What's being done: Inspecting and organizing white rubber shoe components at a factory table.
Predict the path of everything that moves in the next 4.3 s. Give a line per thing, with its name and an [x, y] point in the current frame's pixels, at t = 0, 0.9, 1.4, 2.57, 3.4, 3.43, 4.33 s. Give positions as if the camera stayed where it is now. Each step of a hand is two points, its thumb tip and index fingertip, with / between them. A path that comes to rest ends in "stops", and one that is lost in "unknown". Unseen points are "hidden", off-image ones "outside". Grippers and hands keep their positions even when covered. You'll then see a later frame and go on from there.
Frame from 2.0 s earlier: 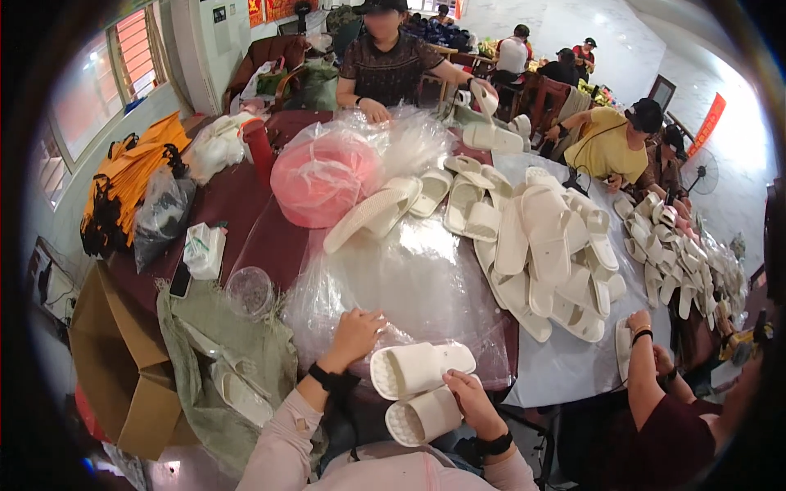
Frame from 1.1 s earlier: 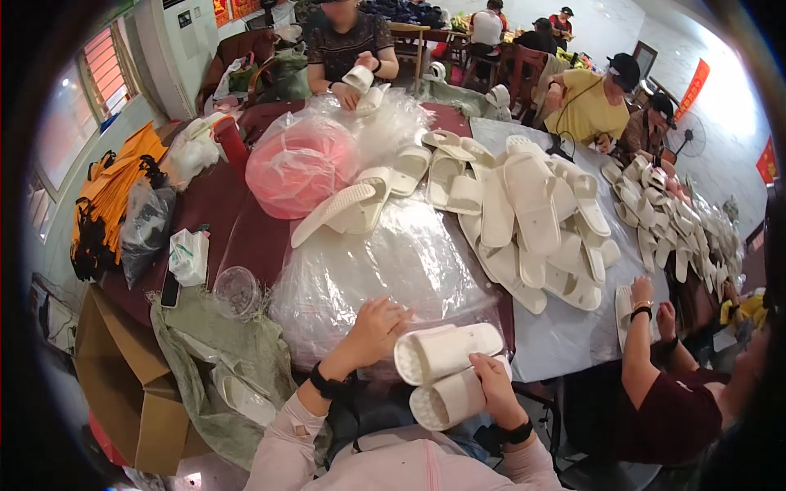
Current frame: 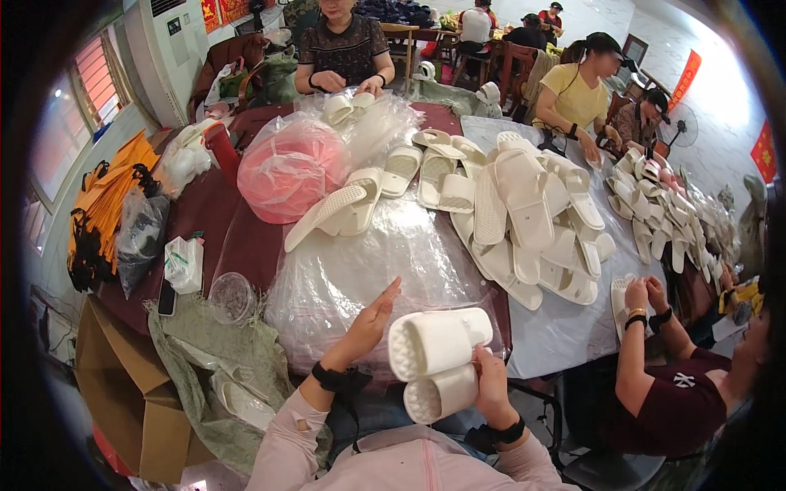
pair of white slippers: [440, 362] [447, 325] [446, 307] [431, 296] [415, 300] [414, 299] [412, 286]
clear plastic bag: [393, 285] [429, 302] [434, 286] [431, 288] [407, 296] stops
left hand: [392, 301]/[398, 282] [426, 341]/[436, 315] [437, 379]/[445, 354] [398, 337]/[402, 318] [403, 335]/[405, 313] [404, 333]/[409, 314] [415, 325]/[420, 319]
right hand: [479, 347]/[465, 357] [458, 336]/[442, 322] [441, 339]/[445, 317] [412, 311]/[416, 297] [424, 354]/[411, 337] [423, 352]/[412, 335] [419, 324]/[413, 308]

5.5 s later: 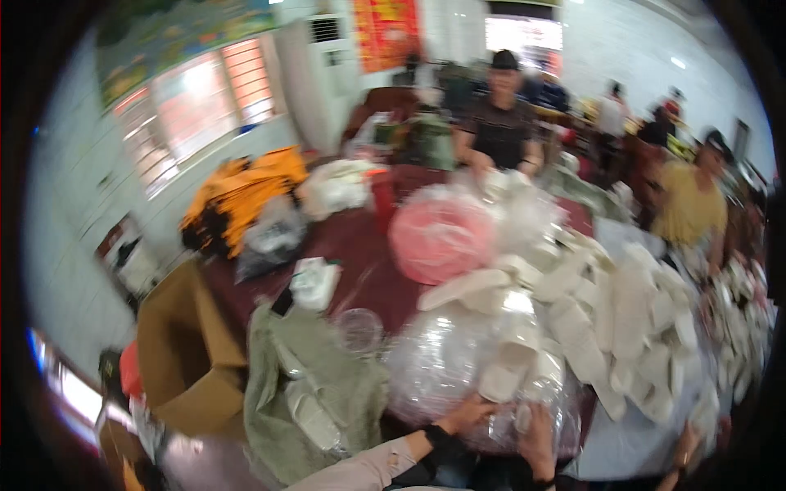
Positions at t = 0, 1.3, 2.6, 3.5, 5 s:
pair of white slippers: [521, 372] [516, 353] [505, 359] stops
clear plastic bag: [518, 381] [514, 362] [499, 369] stops
left hand: [497, 410]/[505, 399] [498, 407]/[503, 384] [466, 400]/[478, 400] [489, 406]/[501, 410] [482, 409]/[491, 409]
right hand: [516, 430]/[525, 407] [561, 432]/[565, 427] [483, 418]/[485, 416] [504, 433]/[503, 428] [489, 424]/[491, 404]

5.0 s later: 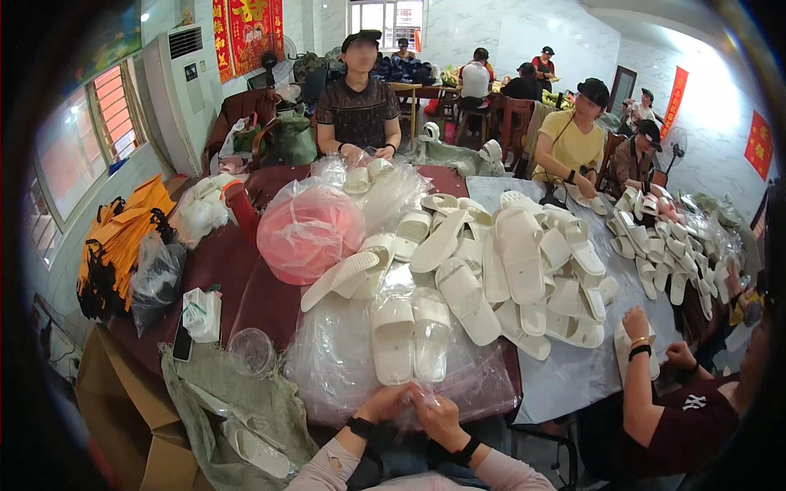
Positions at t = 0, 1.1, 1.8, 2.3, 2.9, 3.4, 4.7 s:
left hand: [410, 390]/[421, 388] [410, 390]/[420, 391] [405, 385]/[410, 396] [404, 386]/[407, 397] [408, 385]/[416, 391] [409, 390]/[417, 397] [408, 387]/[414, 390]
right hand: [421, 403]/[414, 385] [421, 396]/[428, 389] [421, 391]/[416, 403] [425, 397]/[413, 402] [417, 401]/[407, 405] [417, 397]/[416, 408] [427, 418]/[418, 397]

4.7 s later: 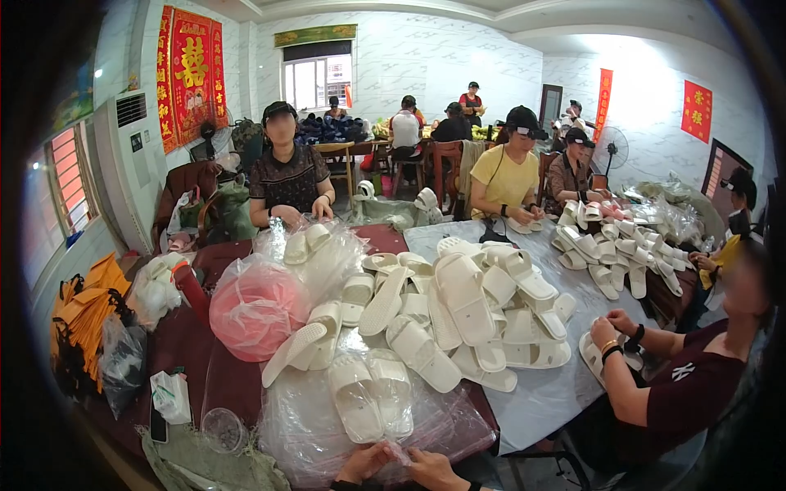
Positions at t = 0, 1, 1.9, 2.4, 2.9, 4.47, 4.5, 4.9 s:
right hand: [409, 468]/[394, 451] [408, 444]/[414, 440] [411, 435]/[402, 448] [409, 435]/[404, 447] [404, 437]/[399, 451] [384, 462]/[393, 453] [383, 459]/[391, 452] [388, 453]/[381, 461]

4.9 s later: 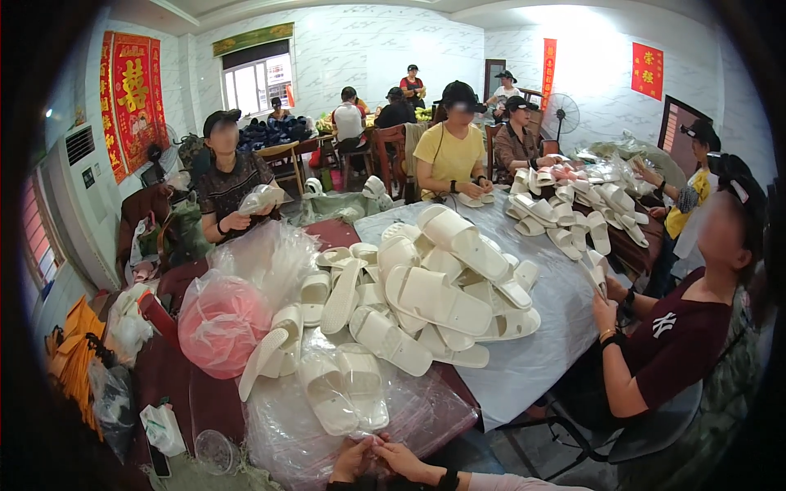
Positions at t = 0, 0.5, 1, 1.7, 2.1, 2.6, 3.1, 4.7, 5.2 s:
right hand: [376, 447]/[371, 456] [381, 442]/[381, 449] [377, 444]/[375, 451] [375, 456]/[375, 438] [373, 450]/[365, 433] stops

